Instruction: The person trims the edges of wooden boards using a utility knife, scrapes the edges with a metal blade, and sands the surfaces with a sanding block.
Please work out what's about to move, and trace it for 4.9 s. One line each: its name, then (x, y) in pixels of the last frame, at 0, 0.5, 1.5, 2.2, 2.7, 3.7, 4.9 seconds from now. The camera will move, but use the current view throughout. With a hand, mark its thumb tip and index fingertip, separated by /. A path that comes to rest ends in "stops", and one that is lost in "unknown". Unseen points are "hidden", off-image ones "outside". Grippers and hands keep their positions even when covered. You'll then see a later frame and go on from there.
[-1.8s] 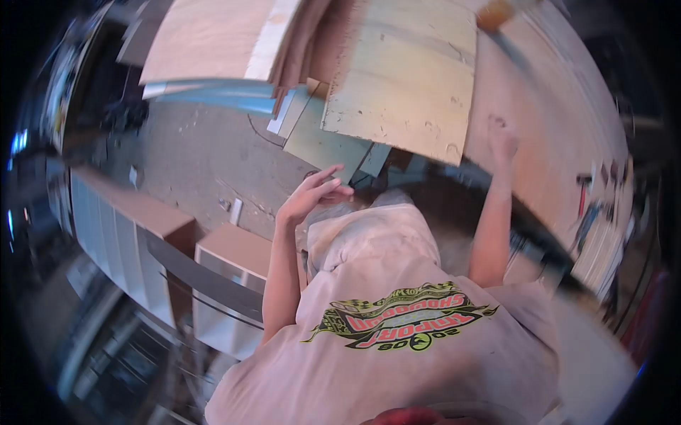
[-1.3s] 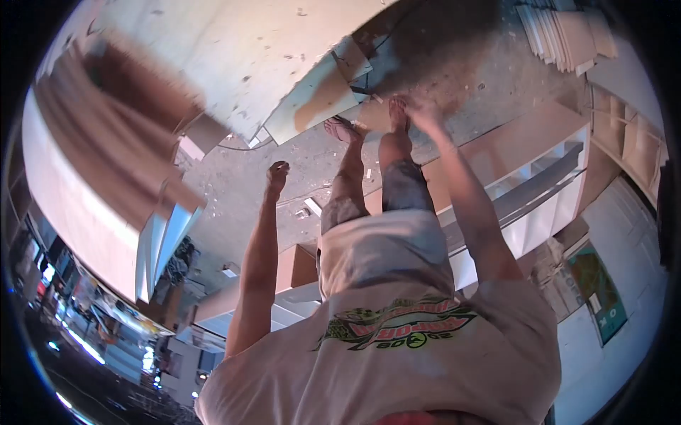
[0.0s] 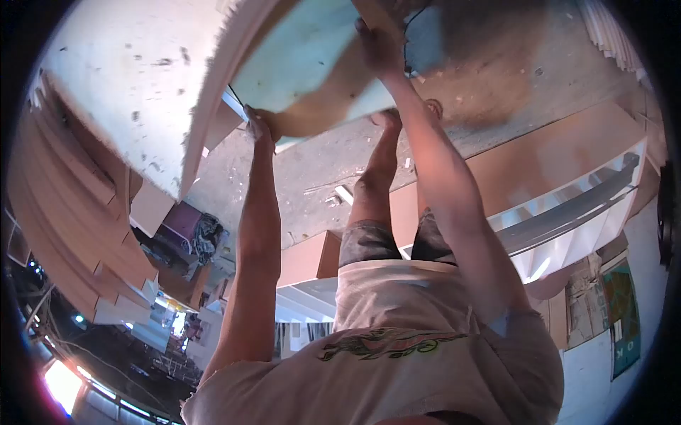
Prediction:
rectangular plywood board: (306, 69) (521, 115) hidden hidden hidden hidden hidden
left hand: (242, 107)/(260, 114) (404, 138)/(393, 153) unknown
right hand: (355, 26)/(364, 40) (573, 161)/(552, 166) unknown

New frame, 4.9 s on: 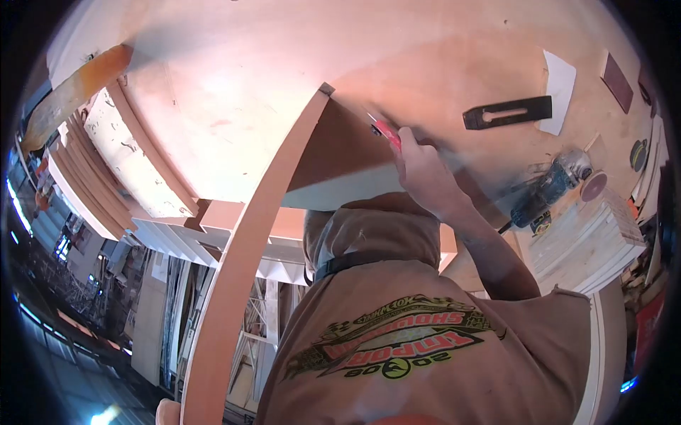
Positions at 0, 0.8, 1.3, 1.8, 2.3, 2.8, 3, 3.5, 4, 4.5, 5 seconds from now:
rectangular plywood board: (253, 228) outside (228, 415) (237, 384) (242, 369) (259, 286) (278, 247) (292, 255) (298, 242) (279, 247) (275, 249)
red utility knife: (387, 134) (477, 128) (492, 167) stops
right hand: (394, 152)/(399, 143) (461, 150)/(488, 124) (379, 126)/(390, 94) unknown

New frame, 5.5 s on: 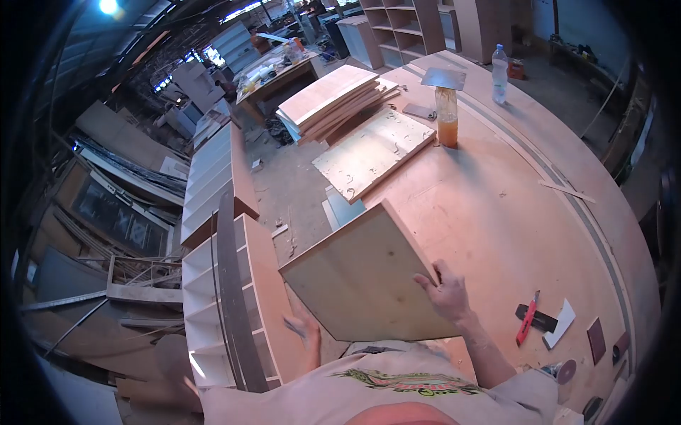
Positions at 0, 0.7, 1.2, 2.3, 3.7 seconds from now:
rectangular plywood board: (367, 282) (339, 284) (291, 279) (387, 258) (445, 265)
left hand: (297, 303)/(286, 307) (292, 247)/(294, 263) (242, 259)/(247, 277) (331, 265)/(334, 273) (373, 228)/(372, 234)
right hand: (416, 276)/(431, 275) (428, 299)/(434, 280) (336, 272)/(342, 258) (423, 230)/(451, 249) (543, 319)/(548, 339)

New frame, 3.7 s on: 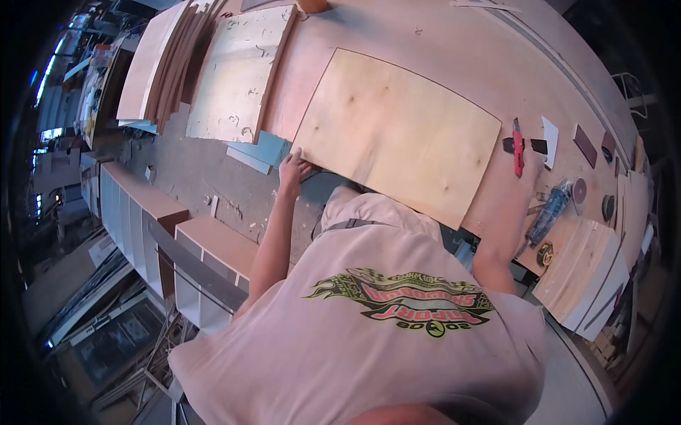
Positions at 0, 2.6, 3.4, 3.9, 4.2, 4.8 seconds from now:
rectangular plywood board: (396, 133) (335, 154) stops
dark slotted metal blade: (527, 146) (328, 182) (320, 176) (318, 171) (315, 174) (311, 181)
left hand: (296, 150)/(300, 156) (356, 153)/(387, 130) unknown
right hand: (529, 143)/(543, 160) (329, 174)/(347, 180) (324, 169)/(334, 172) (323, 163)/(337, 167) unknown

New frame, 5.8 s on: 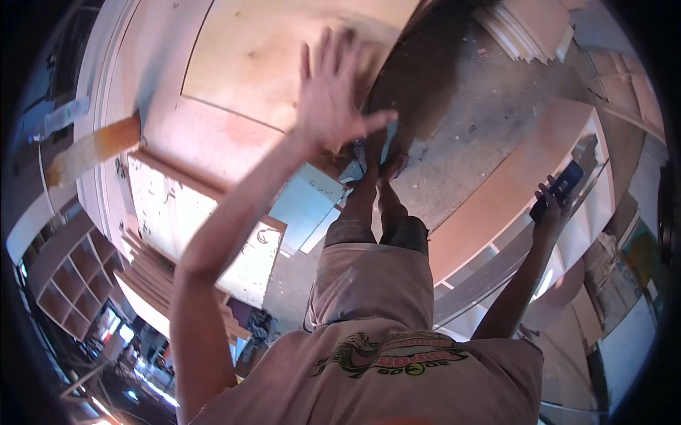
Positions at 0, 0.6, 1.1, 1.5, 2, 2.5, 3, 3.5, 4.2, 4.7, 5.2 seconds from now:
dark slotted metal blade: (557, 192) (612, 222) (511, 159) (399, 120) (401, 104) (425, 75) (439, 46) (448, 15) outside outside outside
left hand: (378, 99)/(366, 38) (400, 103)/(402, 41) unknown
right hand: (548, 190)/(560, 180) (607, 245)/(609, 250) unknown

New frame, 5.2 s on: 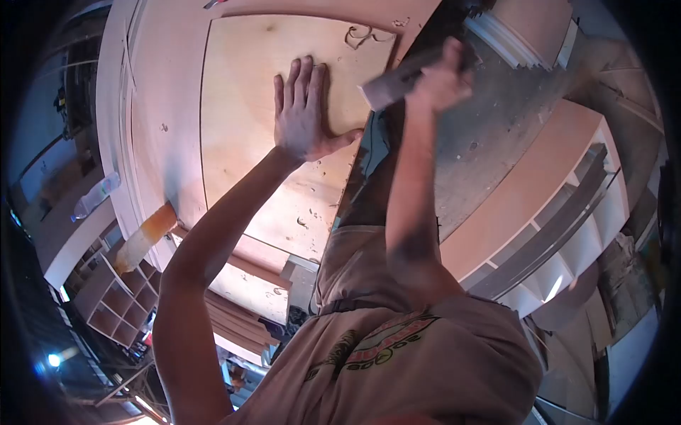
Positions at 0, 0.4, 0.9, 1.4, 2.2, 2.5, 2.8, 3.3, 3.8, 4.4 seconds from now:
rectangular plywood board: (285, 133) (285, 133) (285, 133) (285, 133) (285, 133) (285, 133) (285, 133) (283, 132) (289, 132) (290, 153)
dark slotted metal blade: (410, 74) (479, 113) outside (379, 8) (466, 5) outside (396, 6) (383, 11) (381, 6) (373, 5)
left hand: (361, 132)/(318, 65) (374, 104)/(335, 66) (396, 43)/(382, 36) (337, 48)/(301, 37) (340, 52)/(315, 48) (336, 130)/(314, 138) (291, 234)/(279, 250) (284, 238)/(280, 242) (273, 242)/(283, 232) (296, 269)/(300, 250)
right hand: (454, 42)/(446, 49) (457, 70)/(458, 75) (490, 8)/outside (383, 8)/(377, 16) (477, 26)/(473, 24) outside (388, 22)/(391, 19) (392, 30)/(405, 20) (388, 28)/(396, 11) (385, 30)/(385, 15)

